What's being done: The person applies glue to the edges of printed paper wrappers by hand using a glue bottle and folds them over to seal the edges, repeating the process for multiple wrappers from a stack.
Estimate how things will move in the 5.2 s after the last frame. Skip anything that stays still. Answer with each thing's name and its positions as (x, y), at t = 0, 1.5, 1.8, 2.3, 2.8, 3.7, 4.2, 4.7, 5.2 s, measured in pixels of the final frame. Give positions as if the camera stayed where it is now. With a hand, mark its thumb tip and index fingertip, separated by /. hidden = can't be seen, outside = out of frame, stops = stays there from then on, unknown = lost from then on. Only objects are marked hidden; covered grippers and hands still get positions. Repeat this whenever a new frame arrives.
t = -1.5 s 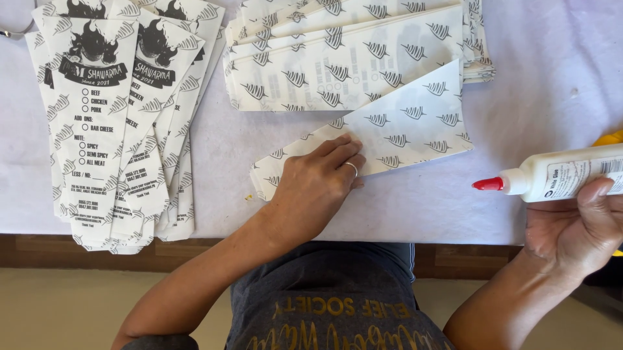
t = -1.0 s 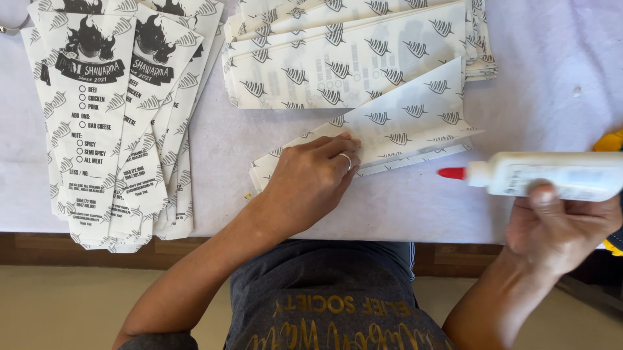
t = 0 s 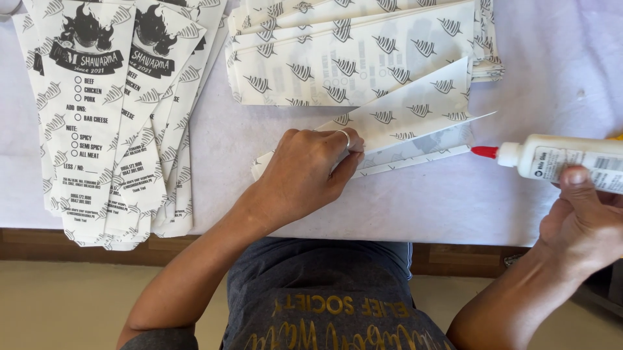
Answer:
white glue bottle with red tip: (565, 161) (551, 145) stops
printed paper wrapper: (380, 131) (369, 138) (373, 133) (378, 141) (378, 155) (95, 112) (94, 125) stops
printed paper wrapper: (358, 61) (358, 61) (358, 61) (358, 61) (358, 61) (358, 61) (362, 70) (364, 72) (378, 130)
left hand: (355, 151)/(350, 155) (350, 198)/(360, 161) (336, 214)/(349, 176) (367, 151)/(335, 111) (380, 181)/(343, 132) (169, 132)/(132, 123) (328, 118)/(326, 88) (325, 109)/(322, 85) (332, 170)/(333, 167)
right hand: (573, 167)/(617, 145) (569, 153)/(599, 157) (354, 224)/(382, 163) (474, 133)/(490, 113) (417, 101)/(424, 78) (409, 96)/(394, 82) (413, 101)/(402, 95) (407, 107)/(404, 96) (553, 151)/(600, 139)

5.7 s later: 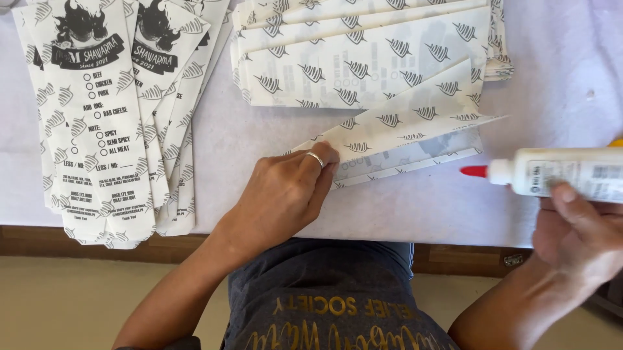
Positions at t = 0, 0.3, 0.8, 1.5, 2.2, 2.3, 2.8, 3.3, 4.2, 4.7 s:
white glue bottle with red tip: (563, 174) (488, 178) (579, 167) (446, 173) (493, 162) (547, 156) (554, 159) stops
printed paper wrapper: (385, 141) (386, 140) (385, 140) (384, 140) (385, 141) (385, 139) (383, 136) (386, 150) (96, 110) (96, 110)
printed paper wrapper: (365, 62) (365, 62) (365, 62) (365, 62) (365, 62) (365, 62) (365, 62) (365, 62) (359, 101) (380, 136)
left hand: (331, 164)/(328, 166) (330, 163)/(326, 164) (330, 161)/(326, 162) (322, 142)/(324, 154) (329, 189)/(340, 164) (334, 216)/(350, 170) (350, 187)/(344, 176) (343, 165)/(333, 144) (317, 146)/(311, 125) (350, 173)/(351, 155)
right hand: (564, 186)/(615, 138) (483, 190)/(523, 175) (594, 172)/outside (448, 183)/(481, 168) (510, 163)/(537, 148) (571, 158)/(570, 159) (334, 240)/(359, 170) (464, 154)/(502, 124) (419, 124)/(402, 121) (486, 156)/(479, 156)

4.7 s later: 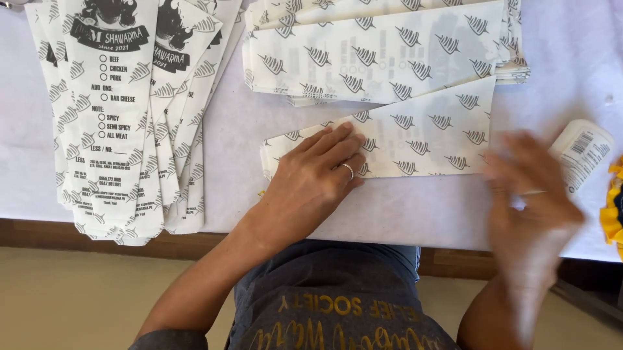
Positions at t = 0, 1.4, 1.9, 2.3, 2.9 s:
white glue bottle with red tip: (580, 156) (588, 186) (525, 182) (368, 174) (564, 174)
left hand: (358, 176)/(359, 158) (358, 132)/(346, 142) (356, 123)/(351, 132) (351, 110)/(350, 125) (352, 208)/(369, 169)
right hand: (497, 161)/(489, 161) (606, 197)/outside (510, 185)/(557, 166) (361, 185)/(392, 166) (588, 169)/(591, 179)

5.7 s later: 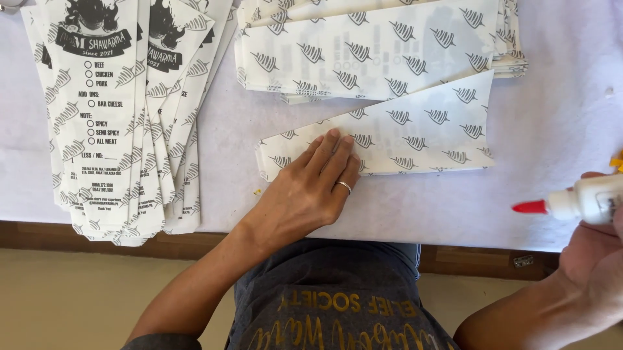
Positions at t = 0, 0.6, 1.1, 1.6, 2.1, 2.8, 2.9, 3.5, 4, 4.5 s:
white glue bottle with red tip: (594, 200) (479, 180) (576, 181) (442, 175) (328, 175) (580, 160) (590, 169) stops
printed paper wrapper: (387, 136) (386, 135) (387, 137) (381, 135) (381, 126) (385, 136) (386, 135) (390, 140) (0, 58) (105, 122)
left hand: (343, 167)/(353, 157) (349, 143)/(334, 146) (348, 138)/(334, 144) (348, 123)/(324, 137) (343, 116)/(329, 133) (345, 202)/(361, 165) (351, 195)/(362, 167) (368, 157)/(346, 118) outside (220, 100)/(201, 84)
right hand: (622, 202)/outside (455, 185)/(491, 171) (577, 184)/outside (429, 188)/(460, 168) (315, 189)/(342, 164) (552, 166)/(594, 142) (401, 200)/(417, 161) (493, 183)/(512, 160) (418, 108)/(424, 65) (440, 96)/(428, 74)

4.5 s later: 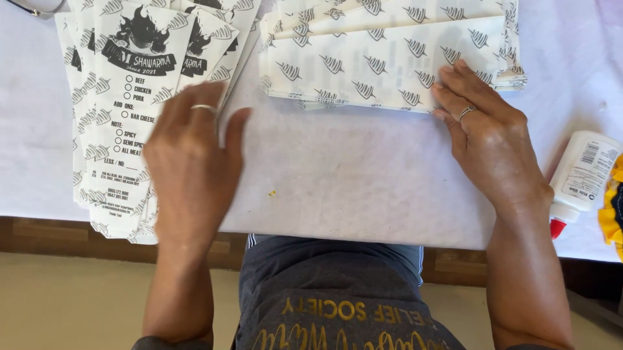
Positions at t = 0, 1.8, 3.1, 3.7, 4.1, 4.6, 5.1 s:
white glue bottle with red tip: (584, 177) (581, 192) (553, 176) (374, 174) (389, 174) (569, 168) (582, 177)
printed paper wrapper: (387, 66) (399, 138) (396, 142) (395, 139) (396, 136) (395, 142) (394, 142)
left hand: (241, 105)/(226, 89) (376, 162)/(383, 162) (382, 133)/(368, 140) (381, 118)/(366, 132) (379, 129)/(366, 144) (376, 182)/(376, 167) (374, 159)/(364, 114)
right hand: (446, 107)/(435, 86) (606, 194)/outside (552, 179)/(585, 170) (366, 189)/(394, 167) (393, 183)/(420, 158) (507, 181)/(534, 152) (442, 209)/(488, 165)

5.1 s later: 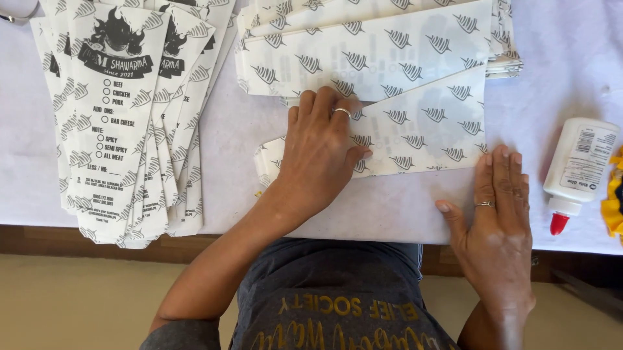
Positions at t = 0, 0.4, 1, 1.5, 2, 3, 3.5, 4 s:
white glue bottle with red tip: (580, 167) (580, 167) (575, 169) (584, 177) (580, 178) (572, 179) (445, 178) (318, 179)
printed paper wrapper: (385, 136) (384, 125) (84, 105) (105, 124) stops
printed paper wrapper: hidden (411, 152) (411, 152) (379, 137) (381, 137) (382, 138) (383, 138) (380, 133)
left hand: (365, 154)/(352, 107) (360, 142)/(360, 132) (81, 145)/(100, 143) (366, 177)/(359, 161) (347, 161)/(358, 158) (355, 136)/(342, 146) (352, 126)/(348, 142) (350, 120)/(342, 139)
right hand: (436, 204)/(481, 157) (437, 200)/(488, 156) (576, 172)/(589, 193) (588, 178)/(608, 165) unknown

